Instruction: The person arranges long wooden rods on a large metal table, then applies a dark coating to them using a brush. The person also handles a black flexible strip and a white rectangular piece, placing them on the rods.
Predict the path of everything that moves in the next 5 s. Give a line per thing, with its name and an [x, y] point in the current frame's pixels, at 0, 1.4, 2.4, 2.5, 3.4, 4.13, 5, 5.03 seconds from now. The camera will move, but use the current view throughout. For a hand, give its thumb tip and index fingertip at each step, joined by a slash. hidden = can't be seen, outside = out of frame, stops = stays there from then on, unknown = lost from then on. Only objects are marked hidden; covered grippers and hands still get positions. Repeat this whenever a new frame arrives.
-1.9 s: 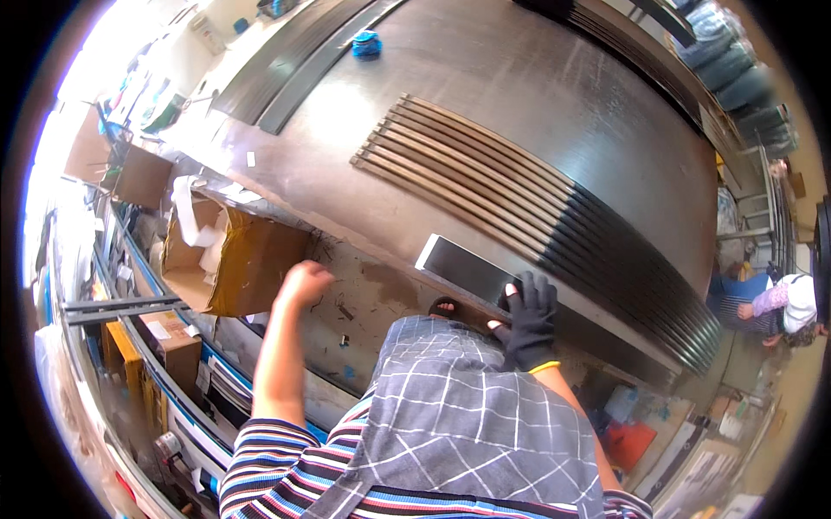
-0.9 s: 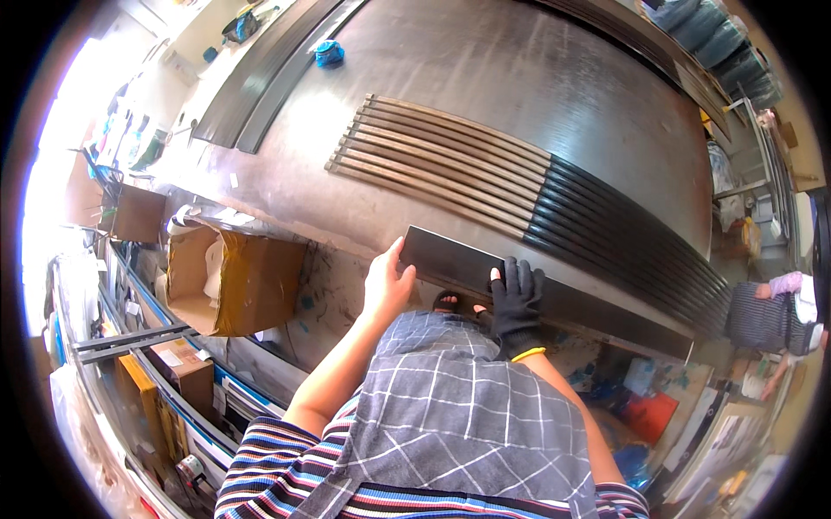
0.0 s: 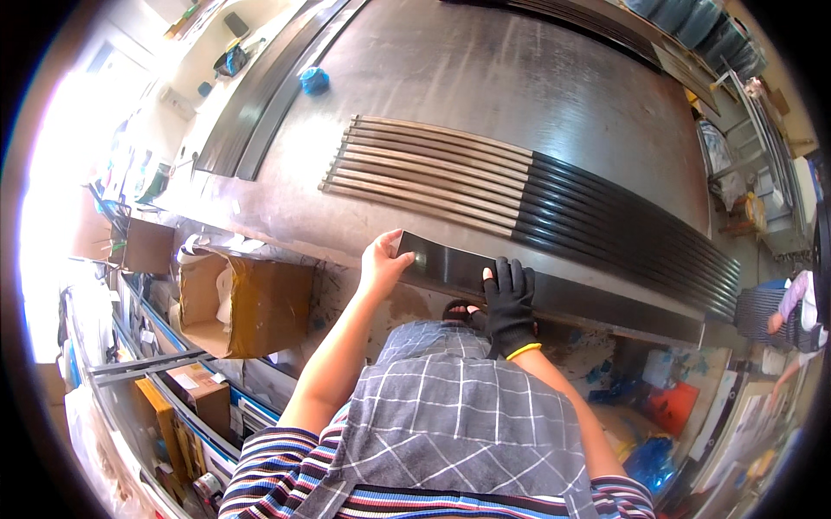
black flexible strip: [551, 293] [553, 301] [551, 294] [564, 293] [668, 284] [661, 236] [686, 202] [686, 201]
left hand: [411, 256]/[400, 234] [362, 240]/[366, 237] [350, 250]/[359, 242] [340, 247]/[351, 239] [659, 250]/[670, 233] [451, 128]/[451, 123] [556, 129]/[553, 122] [559, 130]/[556, 123]
right hand: [473, 310]/[490, 270] [491, 302]/[500, 275] [483, 296]/[493, 271] [495, 289]/[507, 264] [575, 356]/[591, 313] [719, 308]/[714, 303] [732, 269]/[731, 270] [731, 269]/[729, 271]

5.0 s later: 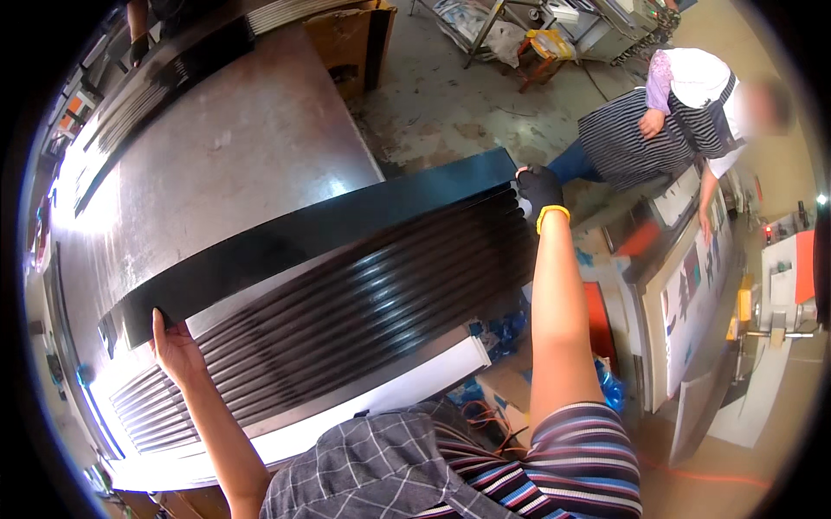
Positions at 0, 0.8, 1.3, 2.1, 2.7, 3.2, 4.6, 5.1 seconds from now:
black flexible strip: [312, 231] [310, 244] [299, 260] [307, 268] [314, 222] stops
long white paper strip: [357, 406] [357, 406] [357, 406] [357, 406] [357, 406] [330, 409] [319, 417] [318, 407]
black flexible strip: hidden hidden hidden hidden hidden hidden [458, 350] [395, 385]
left hand: [158, 317]/[154, 311] [167, 324]/[163, 318] [153, 337]/[157, 341] [168, 359]/[164, 372] [405, 398]/[414, 374] [448, 404]/[456, 365] [425, 391]/[450, 372] [301, 450]/[303, 437]
right hand: [516, 175]/[516, 178] [509, 179]/[516, 184] [525, 177]/[528, 178] [536, 174]/[533, 177] [490, 335]/[492, 325] [472, 348]/[479, 333] [441, 389]/[450, 377] [450, 365]/[469, 353]

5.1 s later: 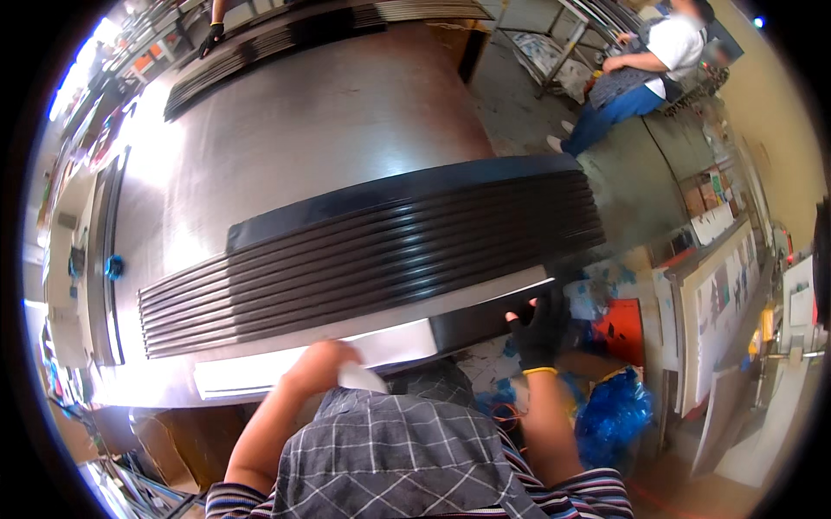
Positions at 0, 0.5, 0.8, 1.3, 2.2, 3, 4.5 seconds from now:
long white paper strip: [370, 349] [283, 363] [280, 367] [112, 450] hidden hidden hidden
black flexible strip: [461, 327] [355, 349] [379, 343] [306, 354] [309, 380] [307, 350] [433, 185]
left hand: [348, 379]/[355, 364] [230, 422]/[230, 416] [288, 382]/[291, 373] [129, 479]/[122, 482] [287, 401]/[293, 385] [197, 309]/[190, 288] [263, 231]/[260, 231]
right hand: [516, 315]/[536, 302] [393, 333]/[405, 325] [330, 356]/[331, 349] [321, 367]/[322, 355] [237, 378]/[238, 372] [384, 385]/[368, 342] [590, 180]/[585, 182]

